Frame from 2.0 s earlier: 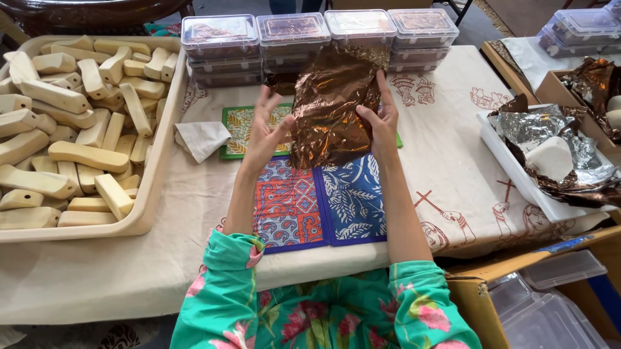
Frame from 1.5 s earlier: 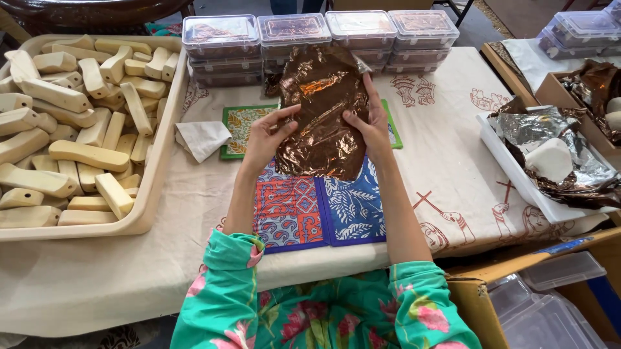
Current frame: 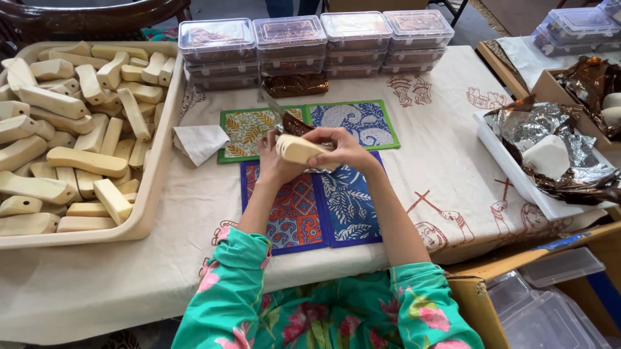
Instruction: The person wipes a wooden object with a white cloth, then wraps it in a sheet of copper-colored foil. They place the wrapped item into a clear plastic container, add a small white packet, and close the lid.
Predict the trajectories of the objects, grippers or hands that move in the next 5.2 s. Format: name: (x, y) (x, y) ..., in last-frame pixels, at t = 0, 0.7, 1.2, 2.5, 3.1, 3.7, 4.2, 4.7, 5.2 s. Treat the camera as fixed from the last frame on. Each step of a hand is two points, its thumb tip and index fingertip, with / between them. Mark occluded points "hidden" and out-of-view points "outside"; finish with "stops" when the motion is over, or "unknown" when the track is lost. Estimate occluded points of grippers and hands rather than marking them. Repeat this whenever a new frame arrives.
copper-colored foil sheet: (289, 118) (304, 119) (305, 118) (305, 116) (305, 121) (303, 126) stops
bunch of pale wooden pieces: (305, 151) (314, 144) (316, 146) (320, 141) (318, 141) hidden hidden hidden hidden
left hand: (314, 164)/(302, 143) (305, 160)/(303, 134) (304, 160)/(299, 136) (309, 154)/(303, 151) (304, 153)/(304, 139) (299, 152)/(300, 139) (296, 145)/(290, 145) (289, 133)/(278, 127) (314, 153)/(308, 139)
right hand: (311, 161)/(304, 139) (319, 160)/(315, 134) (324, 158)/(321, 132) (327, 166)/(319, 130) (327, 156)/(322, 134) (325, 152)/(321, 138) (324, 141)/(329, 146) (323, 135)/(326, 140) (324, 136)/(326, 140)

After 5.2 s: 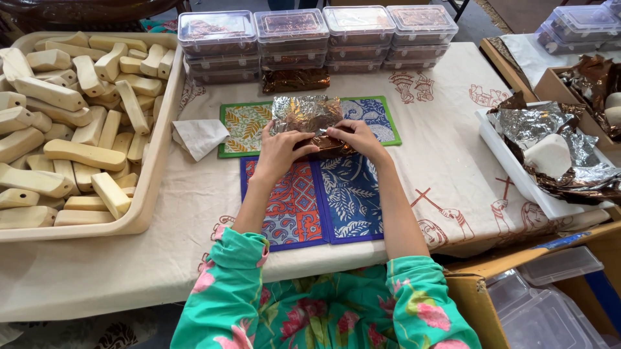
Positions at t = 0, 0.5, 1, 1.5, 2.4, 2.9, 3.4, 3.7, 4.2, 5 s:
copper-colored foil sheet: (310, 126) (312, 127) (313, 127) (314, 129) (315, 130) (321, 144) stops
left hand: (318, 150)/(312, 135) (319, 155)/(315, 135) (319, 155)/(314, 136) (318, 153)/(313, 133) (304, 141)/(278, 107) (313, 149)/(306, 129) (309, 148)/(303, 134) (305, 142)/(296, 138) (304, 138)/(296, 135) (320, 156)/(314, 121)
right hand: (329, 133)/(330, 137) (337, 118)/(345, 119) (342, 126)/(344, 106) (332, 138)/(336, 111) (333, 139)/(335, 127) (334, 138)/(336, 132) (335, 133)/(352, 132) (335, 136)/(334, 129) (336, 128)/(339, 106) (332, 134)/(329, 128)

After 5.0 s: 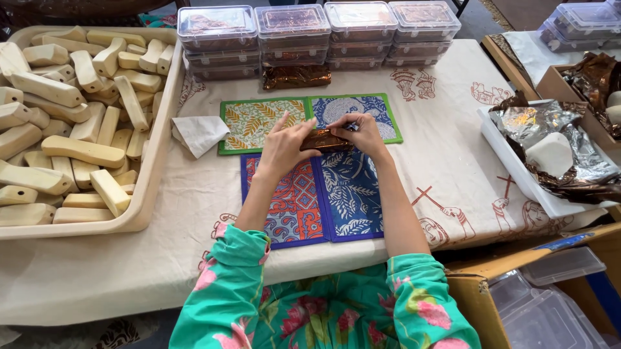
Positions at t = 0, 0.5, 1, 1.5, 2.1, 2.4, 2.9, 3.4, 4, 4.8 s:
copper-colored foil sheet: (321, 140) (322, 139) (323, 136) (322, 136) (324, 133) (322, 133) (320, 134) (318, 122) (306, 79) (301, 81)
left hand: (320, 153)/(315, 118) (316, 147)/(314, 133) (317, 142)/(307, 134) (312, 153)/(310, 130) (310, 144)/(306, 124) (310, 144)/(308, 125) (311, 144)/(308, 124) (307, 136)/(306, 113) (297, 95)/(299, 76) (289, 92)/(293, 80)
right hand: (333, 131)/(330, 125) (335, 130)/(329, 121) (330, 137)/(327, 127) (333, 133)/(330, 125) (357, 102)/(358, 102) (355, 103)/(364, 89) (328, 142)/(325, 120) (325, 134)/(326, 116) (315, 92)/(318, 80) (316, 88)/(316, 79)

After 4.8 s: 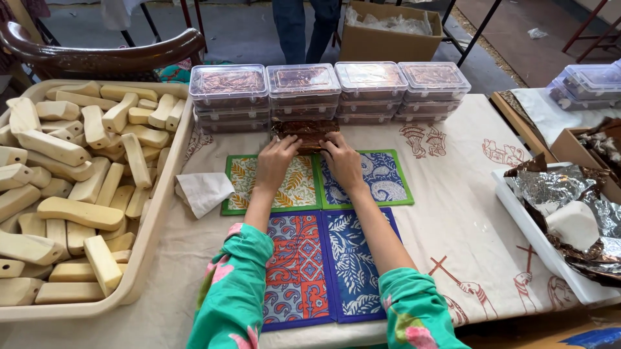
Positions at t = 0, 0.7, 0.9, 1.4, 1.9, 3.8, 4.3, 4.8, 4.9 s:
clear plastic container with hinged lid: hidden hidden hidden hidden hidden (516, 175) (319, 178) (325, 185) (330, 189)
left hand: (294, 152)/(299, 140) (262, 150)/(272, 143) (281, 140)/(287, 129) (296, 148)/(296, 146) (320, 180)/(313, 159) (334, 219)/(320, 182) (298, 186)/(279, 164) (297, 183)/(281, 163) (298, 183)/(289, 158)
right hand: (322, 150)/(322, 141) (324, 152)/(322, 140) (326, 152)/(323, 140) (320, 150)/(320, 142) (322, 154)/(330, 150) (530, 150)/(537, 115) (343, 149)/(348, 155) (358, 161)/(361, 165) (366, 157)/(364, 158)

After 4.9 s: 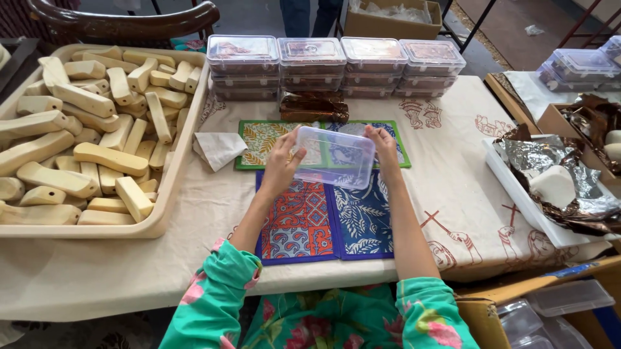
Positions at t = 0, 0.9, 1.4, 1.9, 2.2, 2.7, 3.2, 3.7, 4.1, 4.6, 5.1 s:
clear plastic container with hinged lid: (333, 158) (327, 149) (335, 146) (328, 147) (325, 160) (326, 158) (321, 152) stops
white cloth: (218, 149) (218, 149) (218, 149) (218, 149) (218, 149) (218, 149) (218, 149) (226, 143) (268, 127) (318, 157) (326, 150)
left hand: (305, 149)/(297, 126) (304, 145)/(306, 131) (322, 175)/(321, 152) (308, 149)/(305, 139) (299, 141)/(294, 134) (301, 154)/(298, 141) (286, 139)/(265, 118) (250, 153)/(218, 134) (257, 125)/(258, 131) (309, 149)/(300, 124) (300, 145)/(288, 122)
right hand: (368, 129)/(365, 132) (363, 123)/(361, 109) (363, 134)/(367, 125) (356, 139)/(358, 117) (348, 141)/(352, 122) (356, 132)/(355, 137) (344, 154)/(350, 128) (342, 146)/(352, 124) (349, 130)/(356, 119) (328, 153)/(324, 139) (333, 151)/(331, 135)

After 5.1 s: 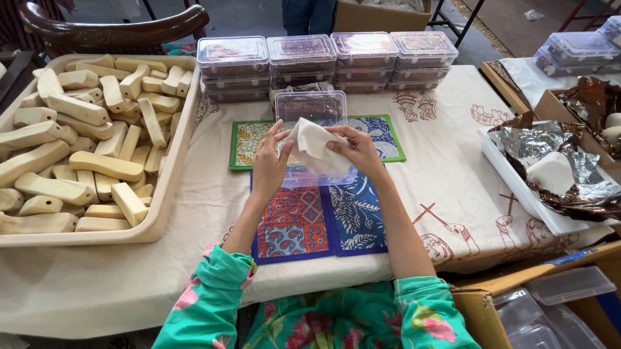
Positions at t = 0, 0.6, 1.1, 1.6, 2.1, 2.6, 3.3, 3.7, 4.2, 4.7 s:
white cloth: (318, 147) (317, 150) (292, 155) (304, 165) (291, 161) (293, 162) (299, 173) (296, 163) (322, 155) (306, 171)
left hand: (294, 143)/(281, 121) (287, 155)/(283, 137) (284, 147)/(283, 136) (284, 149)/(283, 137) (284, 150)/(287, 139) (283, 149)/(287, 138) (282, 148)/(287, 139) (283, 149)/(288, 138) stops
right hand: (327, 148)/(324, 132) (321, 157)/(319, 146) (290, 162)/(287, 155) (323, 180)/(317, 175) (299, 170)/(293, 165) (298, 160)/(296, 157) (317, 175)/(309, 176) (304, 159)/(296, 155) (331, 161)/(326, 156) (304, 167)/(299, 162)

